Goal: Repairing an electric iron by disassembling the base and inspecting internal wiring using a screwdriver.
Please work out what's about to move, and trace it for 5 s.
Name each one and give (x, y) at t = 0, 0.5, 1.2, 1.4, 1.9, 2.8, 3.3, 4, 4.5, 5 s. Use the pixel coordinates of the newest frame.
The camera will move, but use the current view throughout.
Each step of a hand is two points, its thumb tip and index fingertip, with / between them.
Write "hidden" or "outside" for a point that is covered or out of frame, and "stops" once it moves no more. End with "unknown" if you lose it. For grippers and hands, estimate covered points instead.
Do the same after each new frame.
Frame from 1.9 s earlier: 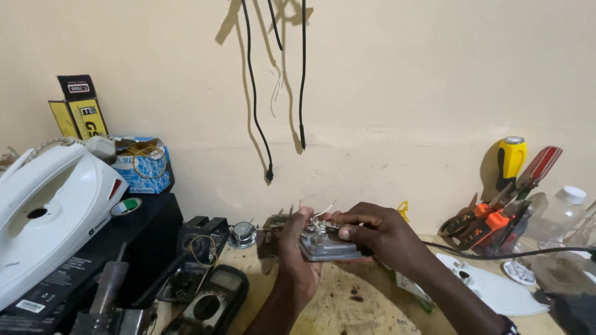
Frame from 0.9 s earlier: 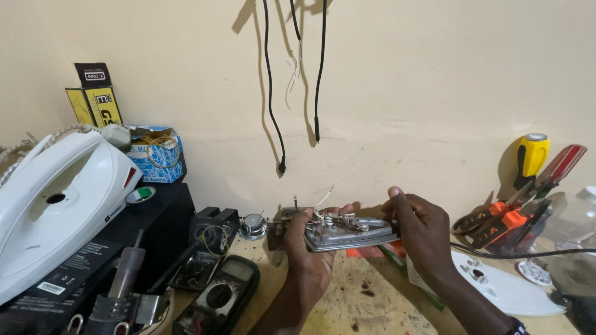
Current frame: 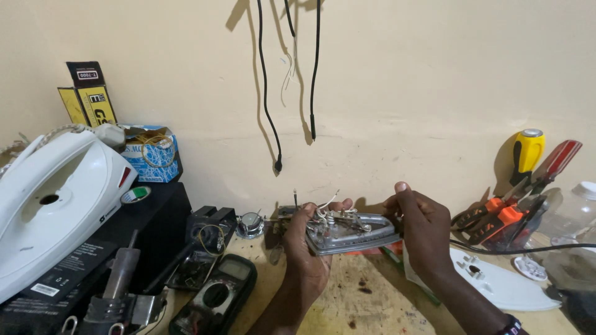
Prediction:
metal iron soleplate: (349, 234) (359, 238) (359, 234) (357, 233) (359, 238) (344, 253) (341, 272) (349, 291) (374, 296) (364, 290)
yellow and black screwdriver: (523, 164) (523, 164) (523, 164) (523, 164) (523, 164) (523, 164) (523, 164) (523, 164) (532, 162) (561, 107)
small metal thermostat with wires: (343, 221) (350, 223) (349, 226) (348, 224) (351, 228) (340, 243) (342, 260) (342, 277) (353, 281) (353, 281)
left hand: (309, 207)/(334, 205) (306, 204)/(333, 206) (286, 208)/(323, 210) (286, 208)/(313, 205) (289, 207)/(319, 208) (294, 217)/(301, 220) (304, 218)/(320, 231) (314, 261)/(337, 236) (332, 236)/(335, 225) (336, 283)/(338, 265)
right hand: (401, 184)/(384, 212) (438, 188)/(408, 205) (423, 197)/(405, 214) (425, 198)/(401, 212) (419, 203)/(398, 223) (397, 263)/(381, 235) (379, 312)/(369, 256) (405, 265)/(392, 251) (516, 162)/(539, 174) outside/(583, 70)

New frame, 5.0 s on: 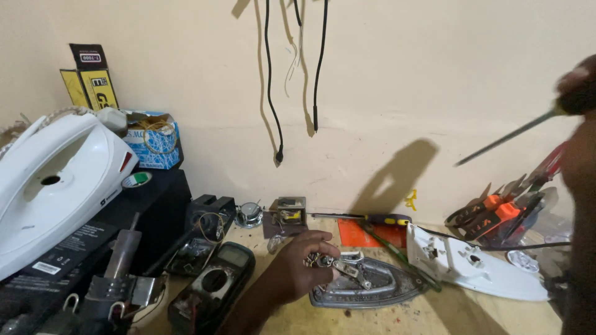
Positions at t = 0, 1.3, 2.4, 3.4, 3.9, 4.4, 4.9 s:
yellow and black screwdriver: (563, 109) (357, 184) (353, 195) (340, 189) (359, 206) (361, 190) (358, 191)
left hand: (334, 276)/(337, 258) (323, 265)/(334, 264) (316, 269)/(334, 265) (349, 306)/(341, 254) (346, 306)/(348, 265) (345, 311)/(346, 262) (342, 309)/(341, 257)
right hand: outside/(587, 73) (362, 136)/(350, 151) (337, 124)/(354, 165) (318, 124)/(329, 147) (352, 167)/(363, 199) (364, 141)/(365, 163) (355, 145)/(357, 154)

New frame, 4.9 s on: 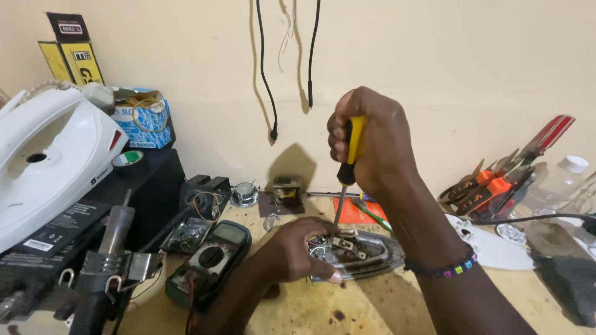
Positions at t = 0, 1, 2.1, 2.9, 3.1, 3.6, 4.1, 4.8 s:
left hand: (334, 279)/(333, 231) (337, 275)/(337, 227) (335, 270)/(333, 223) (335, 270)/(331, 219) (337, 269)/(345, 219) (332, 269)/(339, 218) (335, 270)/(343, 219) (336, 254)/(339, 224)
right hand: (347, 111)/(349, 121) (323, 80)/(339, 105) (338, 91)/(333, 117) (342, 81)/(349, 108) (348, 86)/(340, 112) (338, 111)/(342, 116) (364, 99)/(330, 103) (350, 103)/(354, 115)

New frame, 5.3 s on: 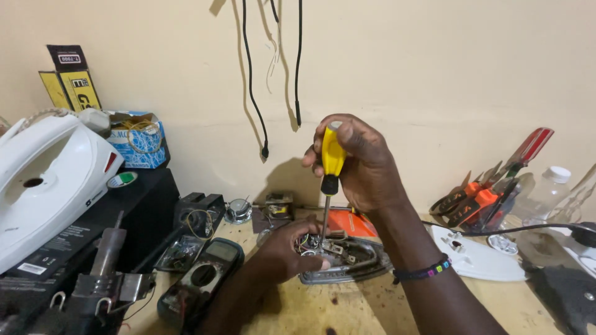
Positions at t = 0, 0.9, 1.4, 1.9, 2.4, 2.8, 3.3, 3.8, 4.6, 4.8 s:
yellow and black screwdriver: (332, 170) (325, 168) (341, 170) (325, 167) (338, 173) (331, 171) (326, 164) (326, 160) (323, 164) (322, 156)
left hand: (328, 265)/(337, 235) (328, 235)/(332, 230) (336, 242)/(341, 227) (333, 231)/(333, 227) (332, 233)/(334, 228) (336, 238)/(330, 230) (343, 176)/(336, 159) (350, 188)/(334, 166) (340, 183)/(340, 168) (335, 179)/(316, 179)
right hand: (342, 127)/(321, 135) (341, 119)/(321, 125) (324, 133)/(338, 129) (318, 134)/(313, 116) (320, 109)/(329, 125) (308, 116)/(315, 116) (312, 132)/(299, 125) (325, 131)/(309, 120) (313, 146)/(295, 119) (308, 142)/(300, 112)

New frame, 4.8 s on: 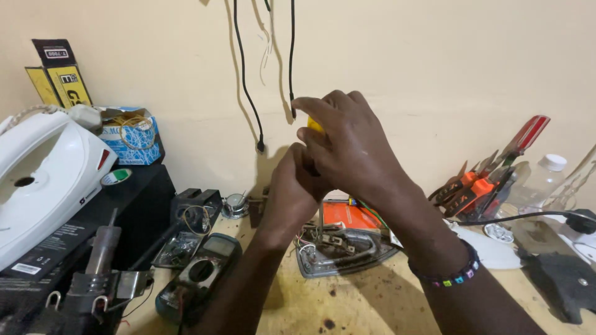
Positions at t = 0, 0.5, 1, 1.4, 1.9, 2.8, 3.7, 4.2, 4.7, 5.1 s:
yellow and black screwdriver: (318, 149) (324, 145) (325, 152) (325, 151) (365, 142) (418, 182) (406, 271) stops
small metal thermostat with wires: (333, 241) (333, 241) (333, 241) (333, 241) (333, 241) (319, 231) (311, 198) (331, 198) (334, 200) (346, 199)
left hand: (331, 172)/(312, 173) (333, 164)/(328, 147) (333, 183)/(331, 171) (325, 189)/(324, 168) (325, 230)/(311, 237) (328, 242)/(334, 221) (308, 208)/(318, 197) (325, 209)/(328, 200) (319, 194)/(323, 192) (325, 222)/(328, 202)
right hand: (303, 135)/(294, 105) (310, 131)/(300, 97) (328, 152)/(314, 119) (318, 158)/(320, 117) (353, 139)/(369, 96) (412, 197)/(393, 167) (390, 289)/(368, 255) (337, 202)/(333, 183) (351, 187)/(345, 184) (357, 188)/(350, 185)

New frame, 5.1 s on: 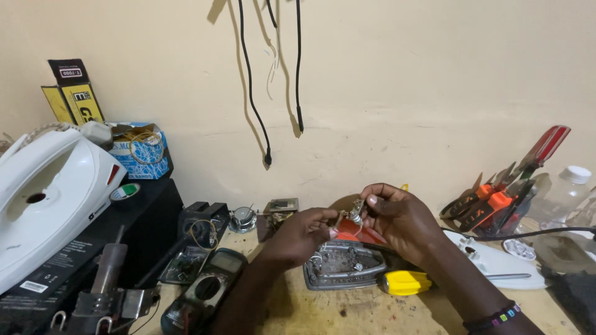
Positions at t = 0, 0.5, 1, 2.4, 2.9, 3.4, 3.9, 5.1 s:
small metal thermostat with wires: (357, 211) (367, 208) (367, 203) (360, 210) (358, 210) (344, 208) (339, 211) (330, 209)
red-handled screwdriver: (542, 151) (542, 151) (542, 151) (542, 151) (542, 151) (542, 151) (578, 119) (428, 167)
left hand: (336, 234)/(338, 214) (335, 233)/(343, 223) (336, 241)/(343, 229) (344, 210)/(348, 204) (345, 213)/(350, 210) (331, 204)/(332, 210) (331, 204)/(339, 203) (324, 208)/(325, 206)
right hand: (369, 200)/(361, 196) (377, 196)/(371, 190) (381, 195)/(376, 189) (365, 206)/(362, 198) (368, 204)/(369, 199) (505, 152)/(504, 143) (575, 118)/(580, 123) (423, 162)/(446, 155)

